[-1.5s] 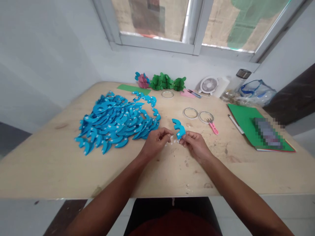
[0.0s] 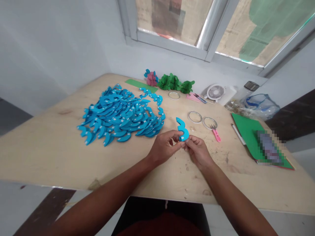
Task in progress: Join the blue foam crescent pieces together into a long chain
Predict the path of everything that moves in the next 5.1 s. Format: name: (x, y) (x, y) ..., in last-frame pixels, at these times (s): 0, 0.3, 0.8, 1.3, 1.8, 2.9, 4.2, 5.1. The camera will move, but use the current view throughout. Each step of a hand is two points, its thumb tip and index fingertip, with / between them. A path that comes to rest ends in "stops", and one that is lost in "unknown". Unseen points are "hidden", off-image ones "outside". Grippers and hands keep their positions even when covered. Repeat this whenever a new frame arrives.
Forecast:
left hand: (183, 143)/(184, 136) (181, 142)/(184, 136) (180, 142)/(184, 135) (179, 142)/(185, 136) (179, 142)/(185, 137) (181, 140)/(183, 138) (183, 141)/(182, 142) (155, 125)/(157, 124)

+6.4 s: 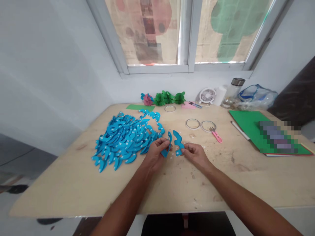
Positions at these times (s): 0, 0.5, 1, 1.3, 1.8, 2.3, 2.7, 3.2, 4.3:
blue foam double-crescent piece: (167, 144) (170, 141) (170, 142) (175, 144) stops
left hand: (171, 142)/(168, 146) (170, 143)/(167, 139) (170, 144)/(167, 142) (174, 144)/(171, 146) (175, 145)/(172, 147) (175, 144)/(171, 147) (175, 144)/(171, 147) (175, 144)/(172, 147) (174, 144)/(175, 142)

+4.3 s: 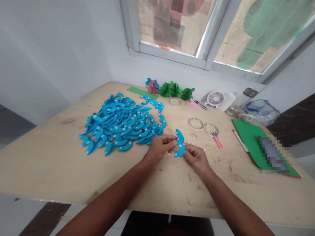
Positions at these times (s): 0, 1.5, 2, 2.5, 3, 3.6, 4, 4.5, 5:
blue foam double-crescent piece: (181, 144) (180, 145) (180, 145) (179, 144) (182, 148) stops
blue foam double-crescent piece: (180, 144) (179, 145) (179, 145) (179, 144) (182, 148) stops
left hand: (178, 143)/(178, 140) (179, 144)/(177, 144) (181, 144)/(177, 145) (178, 144)/(176, 143) (182, 148)/(180, 149) (185, 151)/(181, 152) stops

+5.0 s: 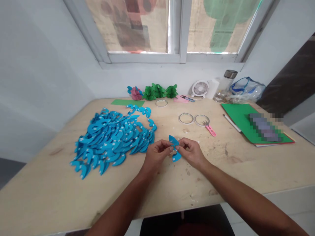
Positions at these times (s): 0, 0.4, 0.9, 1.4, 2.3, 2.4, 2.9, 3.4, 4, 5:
blue foam double-crescent piece: (175, 147) (175, 147) (175, 147) (175, 147) (174, 148) (174, 148) (173, 149) (172, 150) (172, 150) (172, 153)
blue foam double-crescent piece: (175, 147) (175, 147) (175, 147) (175, 147) (174, 148) (174, 148) (173, 149) (172, 150) (172, 150) (172, 153)
left hand: (175, 148)/(173, 148) (169, 145)/(167, 142) (169, 146)/(168, 142) (171, 148)/(170, 150) (169, 143)/(168, 144) (169, 143)/(167, 143) (167, 142)/(167, 145) (167, 142)/(167, 143) (168, 142)/(164, 141) (167, 141)/(167, 146)

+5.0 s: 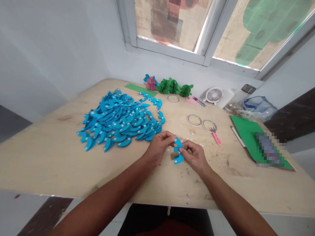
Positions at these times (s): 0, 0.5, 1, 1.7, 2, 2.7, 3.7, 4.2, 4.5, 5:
blue foam double-crescent piece: (179, 150) (179, 149) (179, 149) (177, 147) (181, 144) (180, 142) (184, 151) (183, 152) (183, 153) (182, 155)
blue foam double-crescent piece: (179, 150) (179, 149) (179, 149) (177, 147) (181, 144) (180, 142) (184, 151) (183, 152) (183, 153) (182, 155)
left hand: (177, 137)/(175, 142) (183, 144)/(179, 145) (182, 143)/(179, 145) (180, 139)/(175, 144) (183, 143)/(181, 145) (182, 142)/(178, 147) (183, 147)/(181, 144) (180, 145)/(182, 145) stops
right hand: (180, 149)/(181, 153) (180, 148)/(182, 152) (180, 148)/(183, 153) (178, 151)/(180, 153) (181, 147)/(183, 151) (181, 146)/(182, 152) (185, 143)/(184, 146) (183, 145)/(182, 148) (183, 146)/(182, 150) (182, 148)/(181, 151)

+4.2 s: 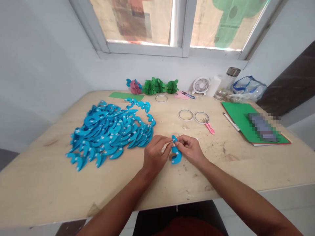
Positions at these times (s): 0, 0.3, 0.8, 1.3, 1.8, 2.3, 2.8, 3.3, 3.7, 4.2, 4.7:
right hand: (175, 143)/(175, 146) (175, 144)/(175, 148) (175, 145)/(175, 149) (175, 145)/(175, 149) (175, 147)/(175, 150) (175, 147)/(176, 151) (175, 146)/(176, 150) (175, 146)/(175, 150) (174, 146)/(175, 149) (178, 139)/(179, 143) (179, 137)/(180, 140)

